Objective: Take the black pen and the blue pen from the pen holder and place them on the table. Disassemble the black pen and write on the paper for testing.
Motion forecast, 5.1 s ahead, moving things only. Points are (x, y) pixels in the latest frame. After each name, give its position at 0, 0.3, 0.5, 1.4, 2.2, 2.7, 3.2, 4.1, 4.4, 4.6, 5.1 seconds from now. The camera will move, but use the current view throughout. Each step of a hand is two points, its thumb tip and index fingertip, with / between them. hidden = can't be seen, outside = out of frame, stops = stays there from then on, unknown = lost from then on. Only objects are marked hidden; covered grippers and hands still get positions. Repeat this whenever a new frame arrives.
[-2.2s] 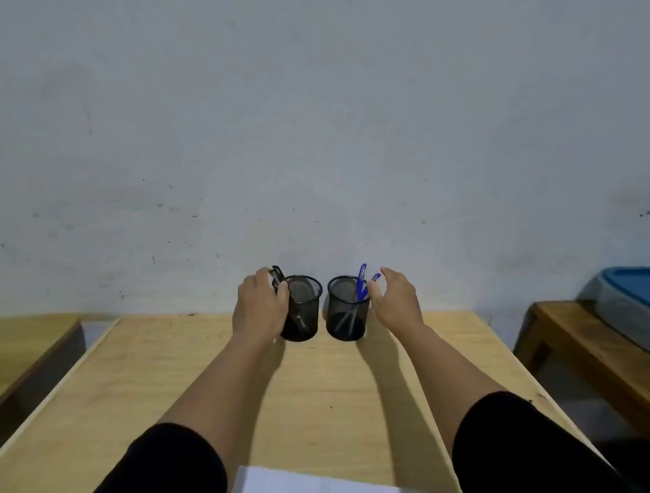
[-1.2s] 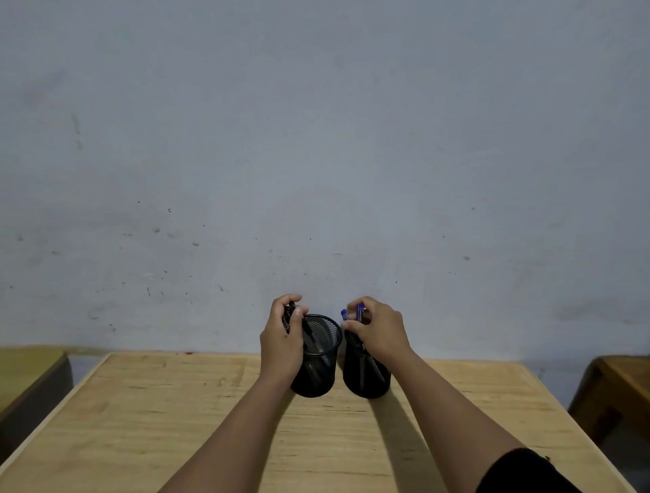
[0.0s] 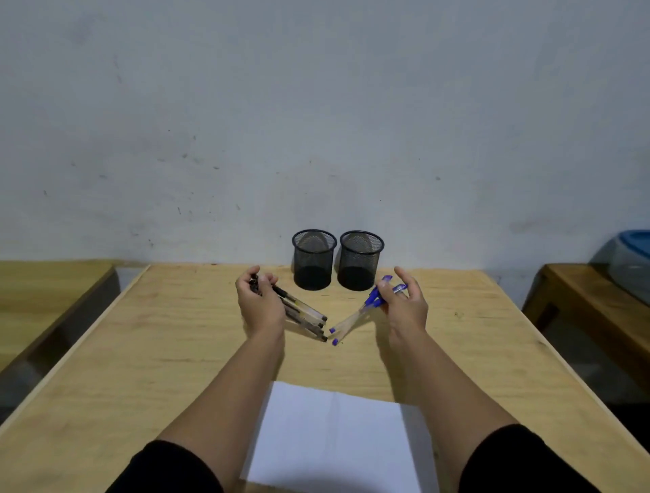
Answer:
black gel pen: (305, 325) (303, 341) (300, 340) (286, 345) (338, 328) (356, 345) (328, 370) (277, 402) (273, 406) (274, 405) (278, 401)
black gel pen: hidden (302, 330) (301, 333) (282, 332) stops
black gel pen with white label: hidden (304, 322) (303, 325) (285, 323) stops
black gel pen with white label: (295, 301) (302, 312) (305, 317) (298, 321) stops
pair of blue pens: (364, 310) (369, 333) (368, 338) (360, 341) stops
clear pen cap with black clip: hidden hidden hidden (258, 341) (286, 330) (261, 351) stops
left hand: (259, 277)/(258, 267) (271, 294)/(265, 295) (272, 303)/(270, 309) (265, 338)/(269, 333) (279, 331)/(282, 328) (271, 356)/(270, 345) (253, 423)/(260, 402) (251, 425)/(259, 401) stops
right hand: (379, 281)/(393, 267) (381, 306)/(387, 299) (384, 310)/(389, 307) (306, 345)/(310, 343) (313, 319)/(318, 334) (326, 335)/(319, 341) (291, 377)/(287, 377) (250, 440)/(246, 447) (248, 445)/(241, 453) (250, 444)/(243, 453) (252, 440)/(245, 448)

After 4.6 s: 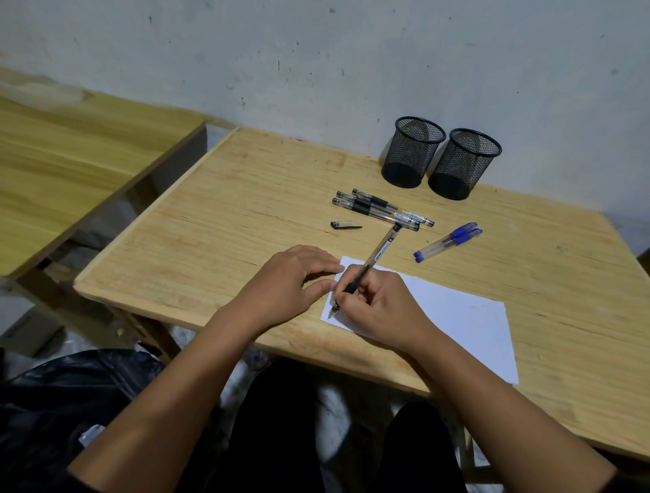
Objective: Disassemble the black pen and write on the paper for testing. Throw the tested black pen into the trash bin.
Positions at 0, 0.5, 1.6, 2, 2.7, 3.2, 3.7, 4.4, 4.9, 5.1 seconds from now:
black gel pen: (367, 268) (369, 267) (400, 247) (441, 230) (420, 215) (396, 204) (399, 220) (565, 253) outside outside
clear pen cap with black clip: (345, 226) (345, 226) (345, 226) (346, 225) (360, 225) (340, 192) (382, 164) (589, 198) outside outside
left hand: (335, 282)/(343, 266) (336, 282)/(343, 264) (337, 267)/(340, 253) (348, 223)/(345, 215) (360, 224)/(368, 219) (339, 193)/(350, 188) (386, 162)/(389, 145) (503, 207)/(475, 189) outside outside
right hand: (339, 295)/(332, 299) (339, 293)/(333, 297) (365, 261)/(358, 266) (414, 219)/(401, 230) (390, 213)/(392, 224) (395, 208)/(391, 198) (387, 189)/(382, 175) (579, 221)/(581, 218) outside outside

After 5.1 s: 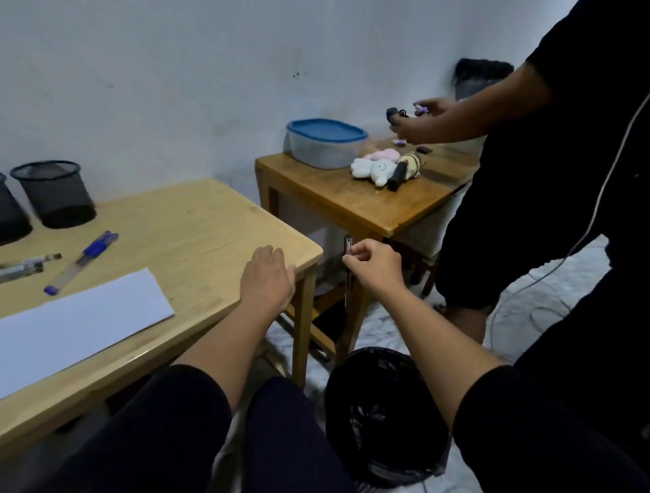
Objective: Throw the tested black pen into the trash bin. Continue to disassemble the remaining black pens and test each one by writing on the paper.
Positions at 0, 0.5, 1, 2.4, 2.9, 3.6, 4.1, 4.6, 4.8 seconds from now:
black gel pen: (348, 274) (392, 316) hidden hidden hidden hidden hidden hidden hidden
black gel pen: (12, 275) (12, 275) (12, 275) outside outside (89, 231) (55, 259) (17, 323) (10, 333)
clear pen cap with black clip: (348, 246) (392, 289) hidden hidden hidden hidden hidden hidden hidden
left hand: (293, 261)/(279, 251) (296, 265)/(282, 255) (291, 251)/(275, 249) outside outside outside outside outside outside
right hand: (346, 254)/(348, 253) (388, 295)/(391, 294) (346, 253)/(351, 241) outside outside (25, 235)/(26, 239) outside outside outside

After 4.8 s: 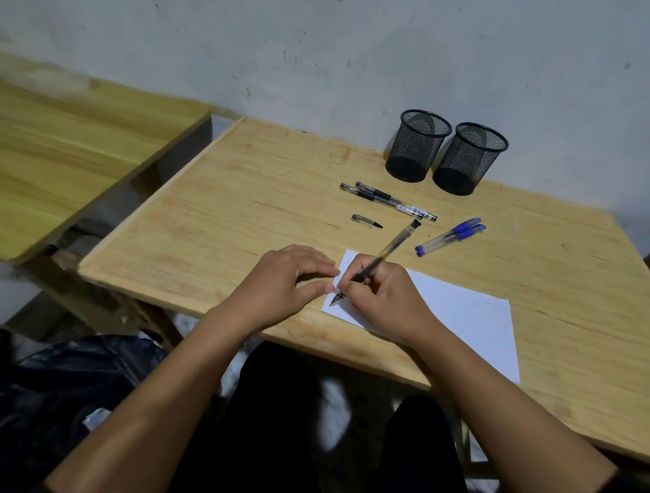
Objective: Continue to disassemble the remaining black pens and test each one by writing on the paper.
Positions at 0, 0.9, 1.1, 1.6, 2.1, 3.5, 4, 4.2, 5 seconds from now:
black gel pen: (376, 262) (374, 262) (375, 261) (377, 260) (426, 238) (430, 211) (355, 207) (341, 207) (333, 220)
clear pen cap with black clip: (367, 222) (367, 222) (367, 222) (367, 222) (367, 222) (377, 202) (359, 156) (348, 167) (336, 193)
left hand: (333, 286)/(337, 270) (333, 285)/(339, 269) (334, 285)/(340, 269) (333, 285)/(339, 268) (343, 254)/(348, 244) (374, 196)/(389, 198) (364, 147)/(379, 133) (331, 163)/(333, 154) (311, 204)/(306, 188)
right hand: (340, 283)/(336, 290) (339, 284)/(335, 291) (338, 283)/(336, 290) (343, 280)/(339, 287) (385, 241)/(383, 241) (412, 195)/(414, 200) (354, 218)/(359, 211) (343, 210)/(344, 210) (334, 215)/(339, 211)

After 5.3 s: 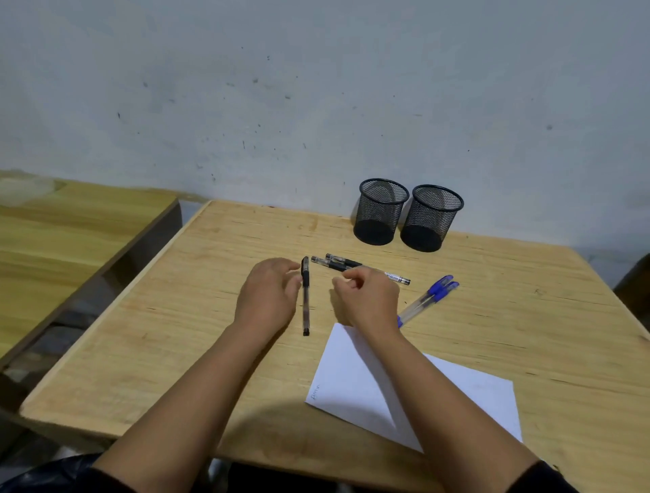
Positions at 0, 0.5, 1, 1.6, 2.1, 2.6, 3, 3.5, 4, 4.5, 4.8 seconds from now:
black gel pen with white label: (339, 266) (358, 272) (412, 248) (464, 273) (442, 311) (362, 316) (355, 325) (357, 325) (359, 321) (361, 320) (395, 299)
clear pen cap with black clip: hidden (329, 260) (366, 249) (370, 297) (363, 306) stops
left hand: (297, 273)/(296, 262) (331, 261)/(334, 253) (366, 246)/(376, 245) (370, 299)/(377, 300) (335, 327)/(342, 319) (315, 390)/(317, 371) (314, 387)/(318, 369) (316, 386)/(319, 369) (313, 385)/(318, 369) (314, 384)/(319, 368) (319, 363)/(324, 354)
right hand: (343, 276)/(344, 271) (374, 270)/(376, 268) (397, 243)/(396, 244) (435, 264)/(434, 268) (404, 301)/(399, 304) (334, 344)/(329, 353) (331, 357)/(323, 366) (331, 358)/(325, 366) (331, 353)/(328, 362) (332, 348)/(331, 358) (361, 318)/(356, 314)

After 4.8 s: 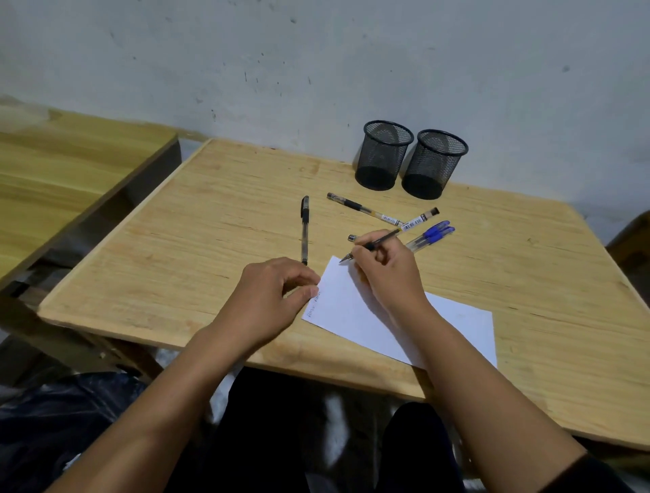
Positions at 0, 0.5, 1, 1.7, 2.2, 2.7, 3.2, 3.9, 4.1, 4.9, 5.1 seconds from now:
black gel pen with white label: (391, 235) (436, 239) (433, 228) (389, 212) (323, 229) (318, 235) (318, 235) (313, 257) stops
black gel pen with white label: (366, 210) (366, 210) (366, 210) (366, 210) (366, 210) (366, 210) (366, 210) (371, 212) (372, 212) (464, 209) (504, 228)
clear pen cap with black clip: (354, 239) (365, 239) (378, 222) (344, 193) (326, 181) (314, 209) (316, 208) hidden hidden hidden hidden
clear pen cap with black clip: hidden hidden hidden hidden (335, 196) (335, 196) (335, 196) (344, 199) (346, 201) (381, 189) (356, 209)
left hand: (316, 287)/(321, 280) (361, 239)/(366, 231) (371, 222)/(381, 218) (331, 190)/(349, 189) (300, 191)/(304, 181) (283, 226)/(281, 216) (283, 227)/(282, 216) (345, 199)/(346, 192) (345, 196)/(347, 196) (374, 184)/(381, 184) (350, 205)/(356, 206)
right hand: (357, 249)/(353, 245) (411, 230)/(410, 231) (411, 222)/(411, 224) (404, 213)/(399, 209) (318, 236)/(324, 228) (322, 240)/(324, 242) (326, 232)/(327, 226) (391, 211)/(390, 199) (388, 214)/(386, 211) (438, 199)/(438, 202) (475, 214)/(472, 218)

